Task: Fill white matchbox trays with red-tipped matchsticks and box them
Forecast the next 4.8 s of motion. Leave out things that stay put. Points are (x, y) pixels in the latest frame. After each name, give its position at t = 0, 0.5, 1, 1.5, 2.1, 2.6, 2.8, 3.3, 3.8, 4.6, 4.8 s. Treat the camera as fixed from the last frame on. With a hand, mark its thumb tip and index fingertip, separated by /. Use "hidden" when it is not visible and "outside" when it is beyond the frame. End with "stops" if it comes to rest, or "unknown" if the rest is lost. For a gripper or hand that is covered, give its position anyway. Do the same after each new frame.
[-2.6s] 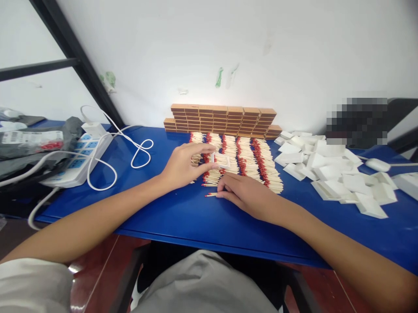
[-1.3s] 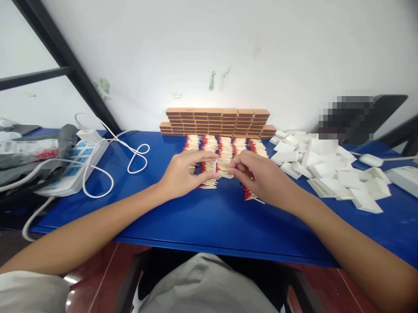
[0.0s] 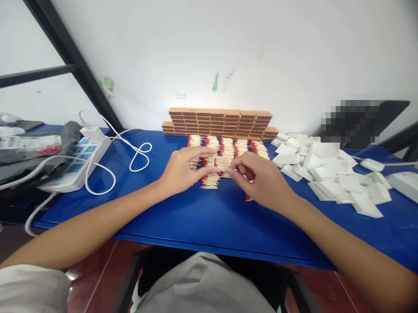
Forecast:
small bunch of red-tipped matchsticks: hidden hidden hidden (207, 187) (210, 190) (213, 190) (212, 190) (212, 192) (226, 168) hidden hidden
left hand: (220, 171)/(217, 155) (217, 168)/(214, 152) (215, 166)/(211, 149) (216, 167)/(212, 151) (216, 168)/(212, 151) (216, 168)/(212, 152) (216, 168)/(213, 154) (216, 169)/(213, 154) (220, 176)/(219, 158) (218, 168)/(214, 151) (216, 166)/(210, 149)
right hand: (229, 171)/(231, 172) (222, 179)/(225, 170) (216, 189)/(218, 190) (216, 189)/(215, 190) (217, 190)/(218, 192) (220, 188)/(221, 192) (221, 188)/(222, 192) (219, 192)/(221, 195) (234, 168)/(236, 172) (232, 168)/(232, 167) (222, 182)/(219, 183)

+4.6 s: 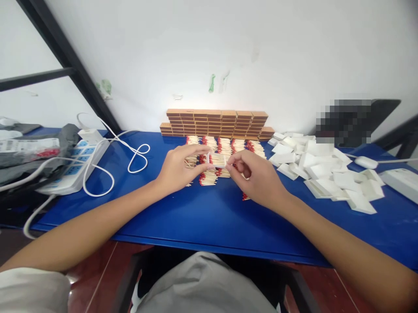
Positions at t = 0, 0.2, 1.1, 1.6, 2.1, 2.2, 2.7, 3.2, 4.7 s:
white matchbox tray: (217, 160) (215, 159) (216, 162) (221, 165) (216, 160) (213, 157) (215, 160) (214, 159) (222, 167)
right hand: (229, 168)/(229, 167) (220, 181)/(217, 183) (228, 170)/(229, 172) (229, 168)/(229, 166) (230, 166)/(231, 167) (225, 172)/(224, 175) (216, 184)/(215, 185) (216, 185)/(215, 188) (229, 168)/(225, 168)

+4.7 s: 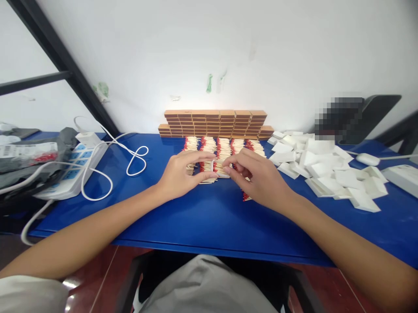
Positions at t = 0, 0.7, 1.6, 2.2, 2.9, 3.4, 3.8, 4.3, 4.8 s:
white matchbox tray: (221, 168) (212, 159) (212, 160) (213, 160) (214, 163) (221, 167) (221, 168) (221, 185) (220, 188)
left hand: (219, 175)/(216, 159) (210, 164)/(205, 149) (212, 166)/(206, 150) (211, 166)/(206, 150) (213, 168)/(208, 153) (217, 174)/(213, 158) (218, 176)/(215, 159) (218, 195)/(221, 175) (218, 198)/(222, 177)
right hand: (229, 169)/(224, 169) (215, 186)/(211, 185) (215, 187)/(216, 190) (214, 189)/(213, 191) (225, 173)/(225, 176) (229, 169)/(228, 171) (227, 169)/(228, 172) (225, 182)/(227, 185) (224, 185)/(227, 187)

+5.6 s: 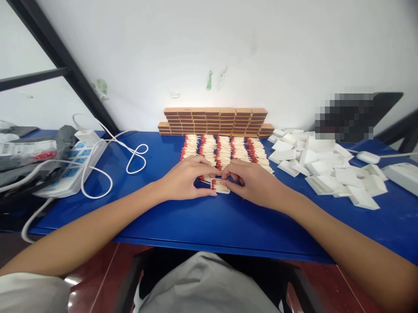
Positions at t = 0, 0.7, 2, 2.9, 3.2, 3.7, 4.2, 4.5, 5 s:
white matchbox tray: (220, 186) (216, 171) (207, 152) (209, 151) (211, 153) (209, 173) hidden hidden hidden
brown matchbox sleeve: (259, 110) (259, 110) (225, 148) (225, 148) (226, 150) (215, 165) (211, 159) (166, 124) (156, 121)
left hand: (218, 196)/(222, 176) (213, 180)/(215, 153) (207, 161)/(200, 140) (209, 163)/(202, 144) (209, 164)/(204, 146) (217, 185)/(213, 154) (209, 168)/(209, 148) (167, 135)/(162, 119) (163, 127)/(156, 121)
right hand: (224, 181)/(226, 182) (254, 139)/(257, 145) (232, 141)/(237, 156) (232, 142)/(231, 142) (232, 143)/(228, 143) (219, 157)/(208, 148) (222, 156)/(217, 143) (227, 151)/(221, 142) (228, 151)/(221, 153)

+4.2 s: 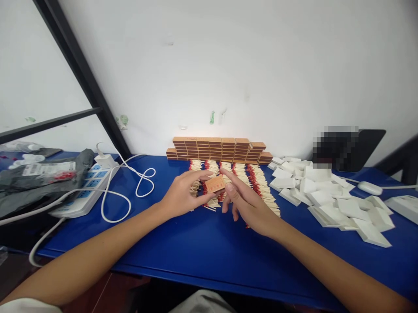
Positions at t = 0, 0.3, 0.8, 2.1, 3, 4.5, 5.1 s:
brown matchbox sleeve: (216, 185) (175, 150) (167, 147) (172, 147) stops
white matchbox tray: hidden hidden hidden hidden (286, 164) (212, 178) (214, 183)
left hand: (213, 193)/(213, 175) (175, 161)/(172, 146) (172, 152)/(166, 146) (183, 177)/(179, 177) (181, 174)/(181, 171) (207, 186)/(209, 174) (209, 190)/(210, 178)
right hand: (225, 184)/(221, 169) (230, 179)/(224, 169) (230, 179)/(224, 179) (271, 166)/(273, 168) (287, 163)/(290, 166) (232, 198)/(235, 200) (234, 192)/(237, 195)

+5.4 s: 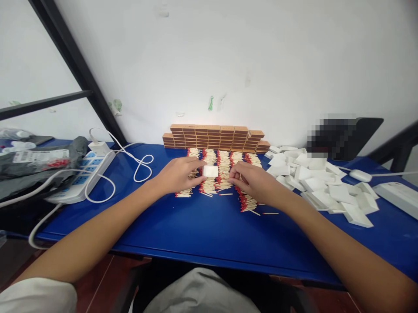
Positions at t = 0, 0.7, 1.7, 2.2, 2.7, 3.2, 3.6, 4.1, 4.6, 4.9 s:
white matchbox tray: (210, 171) (219, 181) (220, 180) (220, 177) (216, 170) (217, 173) (217, 174) (216, 175) stops
left hand: (205, 178)/(207, 167) (213, 187)/(216, 178) (214, 186)/(219, 173) (214, 185)/(218, 171) (210, 178)/(211, 166) (210, 179)/(212, 169) (210, 181)/(212, 169) (210, 181)/(212, 171) (216, 186)/(219, 173) (214, 183)/(217, 170)
right hand: (229, 178)/(233, 181) (226, 179)/(230, 182) (229, 178)/(230, 180) (228, 178)/(228, 180) (230, 193)/(229, 192) (228, 192)/(226, 193) (229, 190)/(230, 195) (228, 189)/(231, 193) (225, 179)/(225, 180) (226, 178)/(225, 180)

